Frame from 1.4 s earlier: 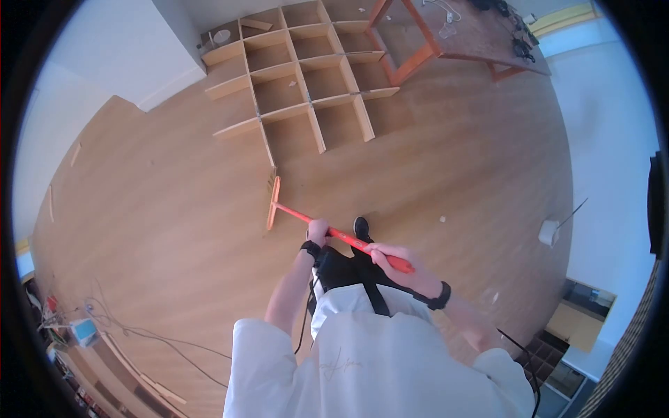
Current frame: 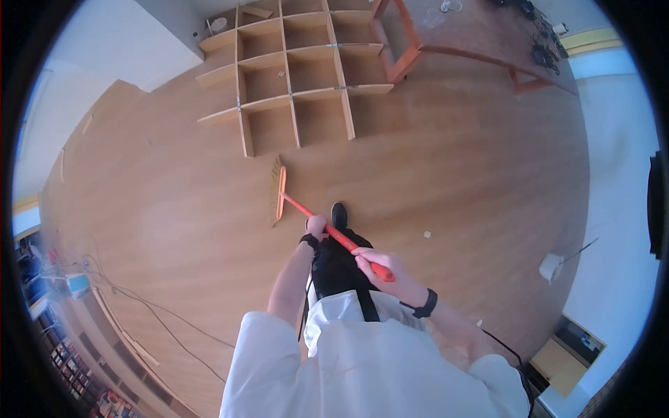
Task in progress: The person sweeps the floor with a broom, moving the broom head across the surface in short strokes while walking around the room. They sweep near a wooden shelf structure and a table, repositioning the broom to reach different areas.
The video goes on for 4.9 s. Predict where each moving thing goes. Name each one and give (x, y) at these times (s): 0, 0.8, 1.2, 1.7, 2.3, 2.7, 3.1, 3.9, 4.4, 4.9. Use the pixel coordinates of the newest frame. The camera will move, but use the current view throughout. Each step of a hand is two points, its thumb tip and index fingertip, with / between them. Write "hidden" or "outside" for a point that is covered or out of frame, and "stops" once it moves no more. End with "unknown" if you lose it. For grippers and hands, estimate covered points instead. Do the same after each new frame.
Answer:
orange-handled broom: (305, 211) (293, 218) (291, 218) (293, 222) (303, 222) (293, 229) (332, 221) (395, 212) (404, 206) (416, 201)
left hand: (328, 223)/(326, 223) (319, 222)/(322, 224) (318, 227)/(319, 229) (325, 226)/(327, 227) (333, 227)/(334, 227) (323, 232)/(322, 231) (340, 222)/(339, 223) (394, 216)/(394, 217) (408, 213)/(408, 215) (414, 205)/(414, 209)
right hand: (363, 263)/(360, 256) (349, 283)/(348, 280) (336, 279)/(334, 274) (339, 292)/(335, 287) (344, 289)/(342, 282) (355, 285)/(351, 280) (402, 267)/(398, 261) (476, 250)/(473, 245) (481, 246)/(477, 242) (491, 262)/(492, 253)

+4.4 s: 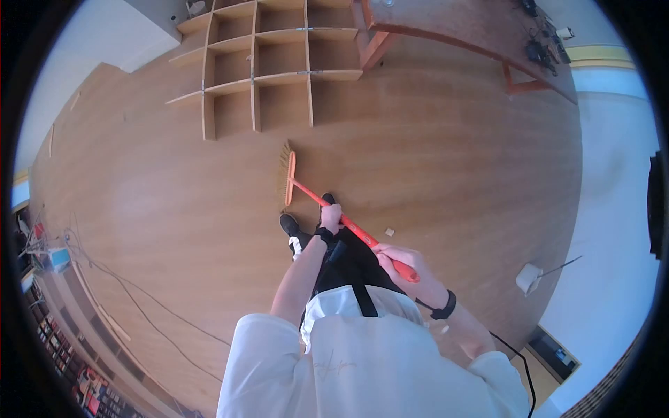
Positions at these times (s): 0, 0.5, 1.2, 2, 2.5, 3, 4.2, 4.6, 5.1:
orange-handled broom: (317, 199) (317, 193) (295, 208) (236, 242) (248, 237) (282, 225) (354, 219) (362, 212) (352, 224)
left hand: (338, 207)/(339, 209) (337, 199)/(337, 203) (313, 218)/(313, 221) (275, 236)/(275, 238) (283, 234)/(283, 235) (302, 221)/(305, 223) (359, 214)/(360, 218) (369, 209)/(369, 212) (356, 217)/(356, 221)
right hand: (385, 260)/(381, 253) (388, 283)/(390, 272) (331, 309)/(331, 304) (286, 325)/(282, 323) (279, 310)/(277, 304) (337, 289)/(333, 281) (429, 267)/(427, 263) (430, 268)/(427, 262) (435, 288)/(430, 281)

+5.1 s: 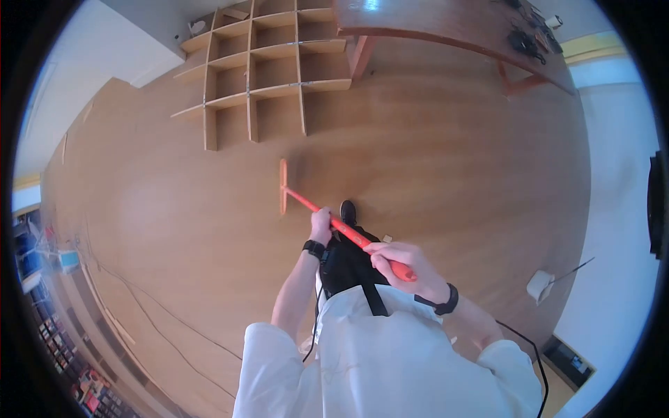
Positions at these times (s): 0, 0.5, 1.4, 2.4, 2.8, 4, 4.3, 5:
orange-handled broom: (310, 206) (312, 216) (322, 211) (391, 188) (407, 182) (429, 182) (422, 186) (441, 177)
left hand: (328, 208)/(328, 211) (329, 217)/(329, 219) (326, 208)/(326, 210) (388, 194)/(387, 195) (408, 189)/(408, 191) (427, 189)/(427, 192) (413, 193)/(413, 196) (436, 184)/(436, 186)
right hand: (379, 260)/(374, 253) (356, 271)/(354, 264) (377, 258)/(375, 254) (460, 227)/(459, 227) (478, 210)/(474, 213) (501, 214)/(497, 214) (496, 217)/(493, 219) (512, 202)/(508, 205)

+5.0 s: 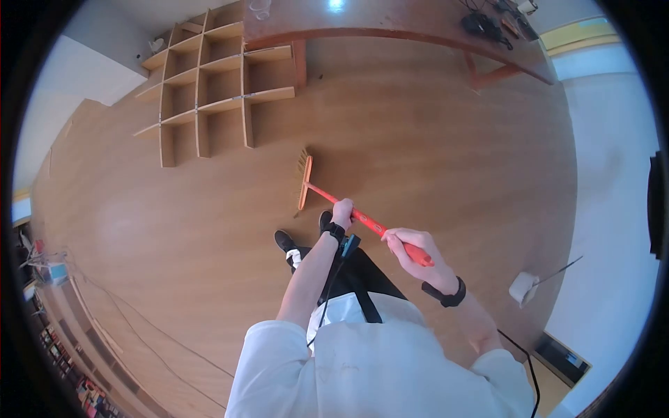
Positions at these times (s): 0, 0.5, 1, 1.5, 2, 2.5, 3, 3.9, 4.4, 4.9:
orange-handled broom: (331, 199) (312, 201) (309, 193) (272, 197) (294, 197) (388, 171) (388, 177) (385, 166) (402, 165) (401, 162)
left hand: (350, 200)/(350, 203) (327, 208)/(328, 209) (335, 201)/(334, 204) (296, 205)/(295, 208) (307, 204)/(308, 208) (383, 186)/(382, 189) (374, 190)/(374, 192) (374, 184)/(374, 187) (403, 178)/(403, 181) (400, 177)/(401, 180)
right hand: (395, 238)/(391, 240) (388, 239)/(384, 237) (365, 237)/(364, 235) (342, 232)/(336, 230) (354, 232)/(351, 230) (460, 197)/(457, 197) (468, 199)/(465, 202) (468, 188)/(465, 188) (480, 180)/(477, 181) (484, 184)/(483, 182)

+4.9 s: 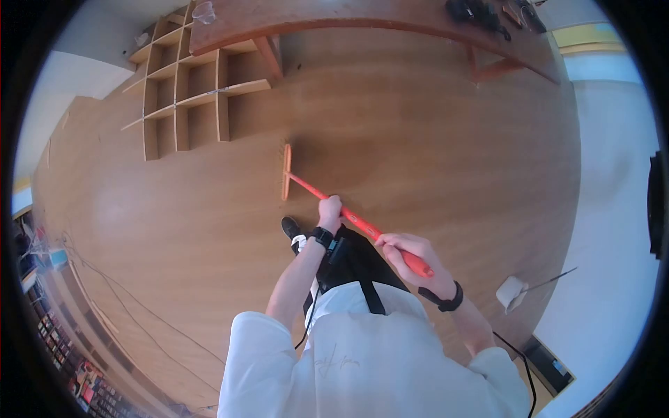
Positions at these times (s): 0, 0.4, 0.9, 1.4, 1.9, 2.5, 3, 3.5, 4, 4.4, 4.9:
orange-handled broom: (318, 194) (311, 200) (326, 202) (245, 241) (231, 242) (269, 224) (362, 212) (353, 216) (379, 206) (379, 208) (362, 211)
left hand: (338, 198)/(338, 201) (329, 202)/(330, 205) (352, 202)/(355, 206) (275, 230)/(274, 235) (259, 229)/(257, 234) (290, 216)/(290, 219) (364, 207)/(363, 210) (351, 210)/(350, 211) (381, 206)/(380, 209) (378, 207)/(377, 209) (367, 208)/(367, 209)
right hand: (390, 249)/(389, 245) (374, 252)/(373, 248) (383, 267)/(383, 264) (287, 312)/(287, 306) (254, 301)/(257, 294) (314, 280)/(312, 274) (425, 273)/(424, 270) (435, 265)/(431, 261) (443, 265)/(441, 262) (451, 266)/(449, 263) (439, 261)/(438, 258)

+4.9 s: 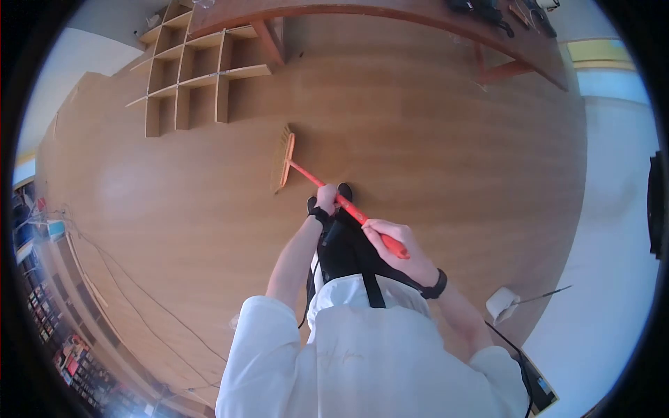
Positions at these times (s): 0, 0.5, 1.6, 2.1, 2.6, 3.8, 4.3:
orange-handled broom: (317, 183) (289, 183) (305, 177) (287, 189) (297, 187) (362, 157) (391, 155)
left hand: (335, 187)/(335, 188) (324, 186)/(323, 189) (333, 203)/(334, 204) (321, 200)/(319, 202) (317, 188)/(317, 191) (370, 169)/(370, 172) (396, 166)/(396, 171)
right hand: (373, 233)/(373, 230) (326, 244)/(325, 244) (333, 249)/(331, 243) (330, 262)/(328, 261) (344, 231)/(344, 226) (432, 193)/(428, 190) (467, 198)/(465, 195)

